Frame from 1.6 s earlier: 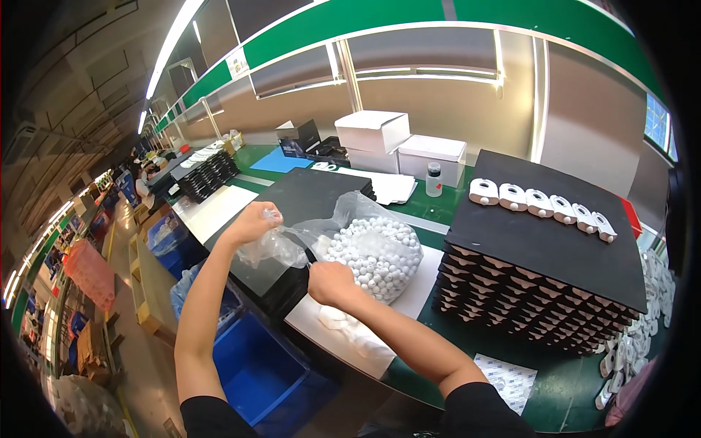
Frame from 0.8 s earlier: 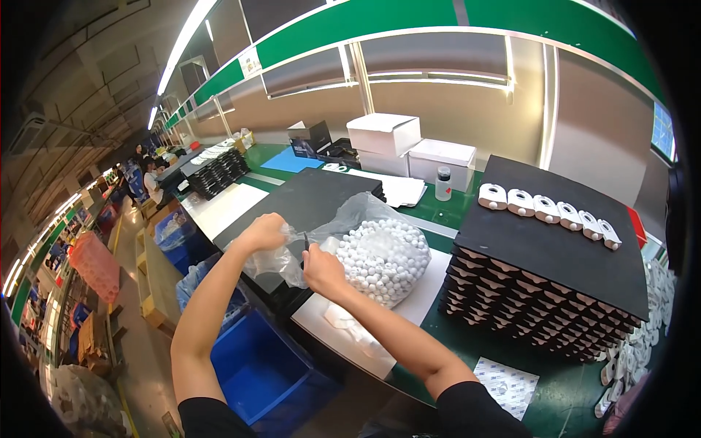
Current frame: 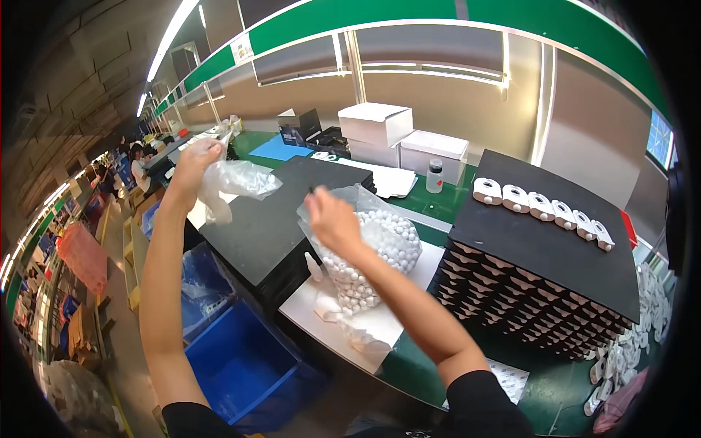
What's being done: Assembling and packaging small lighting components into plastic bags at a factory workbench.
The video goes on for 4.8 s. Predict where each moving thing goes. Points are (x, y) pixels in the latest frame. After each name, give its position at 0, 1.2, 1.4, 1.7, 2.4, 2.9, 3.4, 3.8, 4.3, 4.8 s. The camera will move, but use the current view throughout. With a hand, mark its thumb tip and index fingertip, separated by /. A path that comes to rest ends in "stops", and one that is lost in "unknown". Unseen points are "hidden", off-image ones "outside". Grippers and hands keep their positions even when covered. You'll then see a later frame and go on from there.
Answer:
scrap of clear plastic: (232, 180) (336, 351) (405, 360) (559, 417) outside outside outside outside stops
left hand: (219, 148)/(223, 150) (318, 370)/(292, 337) (384, 395)/(362, 345) (422, 420)/(428, 355) (432, 395)/(435, 373) (434, 383)/(431, 368) (435, 378)/(430, 363) (402, 368)/(409, 353) (429, 360)/(422, 344) (404, 363)/(397, 351)
right hand: (310, 202)/(317, 209) (327, 355)/(309, 320) (407, 397)/(401, 371) unknown

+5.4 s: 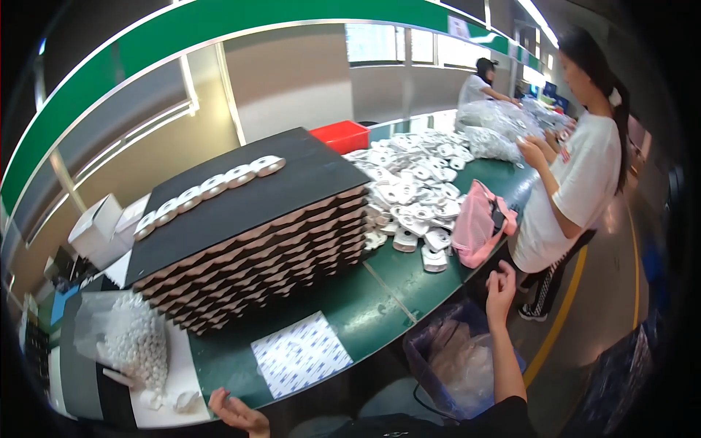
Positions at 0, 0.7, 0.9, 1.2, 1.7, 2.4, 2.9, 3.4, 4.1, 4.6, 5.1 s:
clear bag of small white parts: (129, 339) (129, 339) (133, 343) (146, 344) (166, 328) (159, 339) (153, 307) (147, 324) (146, 344) (144, 334) (153, 340)
left hand: (230, 401)/(221, 393) (73, 349)/(64, 343) (84, 326)/(73, 326) (99, 318)/(99, 322) (108, 311)/(111, 312) (120, 299)/(137, 313) (148, 316)/(149, 328) (141, 341)/(140, 343) (131, 365)/(113, 366) (117, 355)/(120, 359) (112, 355)/(112, 351)
right hand: (489, 275)/(495, 265) (133, 351)/(124, 342) (89, 313)/(92, 300) (105, 311)/(115, 295) (151, 278)/(151, 281) (143, 285)/(144, 284) (153, 260)/(154, 262) (156, 268)/(157, 271) (109, 326)/(105, 317) (93, 265)/(101, 278) (108, 298)/(117, 303)

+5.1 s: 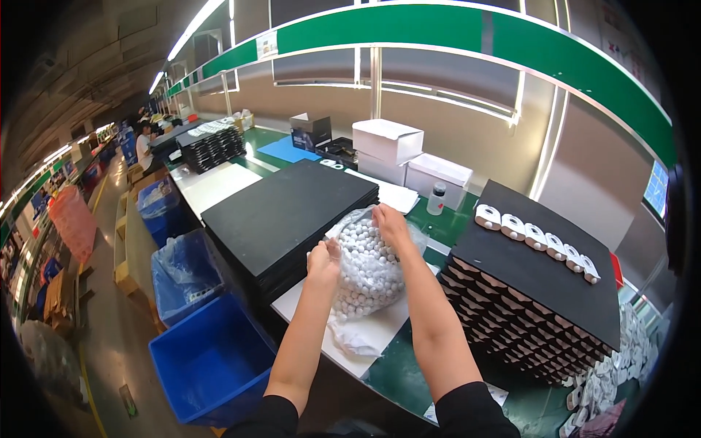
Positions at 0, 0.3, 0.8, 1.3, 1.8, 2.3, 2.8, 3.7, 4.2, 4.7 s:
left hand: (321, 241)/(327, 240) (337, 249)/(336, 247) (350, 234)/(340, 222) (371, 225)/(367, 215) (362, 221)/(356, 230) (377, 238)/(377, 234) (365, 286)/(360, 279) (335, 267)/(329, 265) (318, 245)/(322, 249) (301, 269)/(298, 266)
right hand: (375, 209)/(376, 218) (371, 204)/(375, 208) (385, 195)/(393, 188) (407, 233)/(414, 233) (414, 229)/(411, 235) (405, 226)/(407, 213) (415, 252)/(417, 252) (414, 248)/(422, 245) (369, 290)/(367, 282) (396, 344)/(396, 326)

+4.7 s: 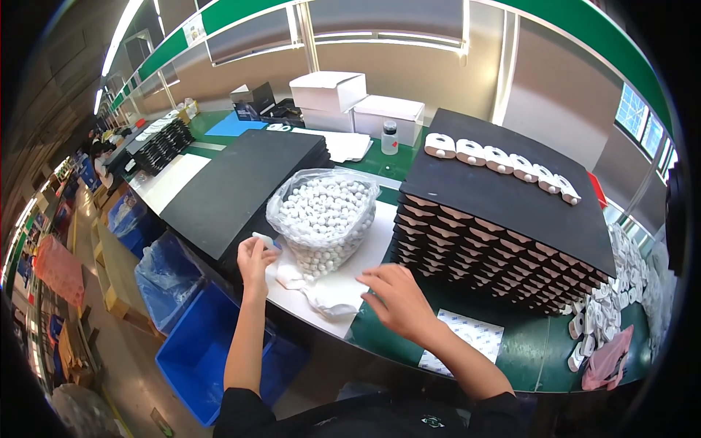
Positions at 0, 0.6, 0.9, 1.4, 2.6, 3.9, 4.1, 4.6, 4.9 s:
white plastic housing with round hole: (576, 357) (576, 357) (576, 357) (574, 349) (539, 338) (545, 334) stops
left hand: (263, 240)/(260, 239) (270, 234)/(258, 227) (276, 233)/(259, 232) (275, 246)/(250, 244) (562, 204)/(560, 180) (345, 180)/(334, 147) (336, 171)/(327, 144) (347, 165)/(340, 153) (339, 170)/(333, 165)
right hand: (369, 298)/(363, 280) (432, 362)/(429, 350) (498, 356)/(503, 343) (556, 357)/(570, 354) (548, 343)/(547, 341) stops

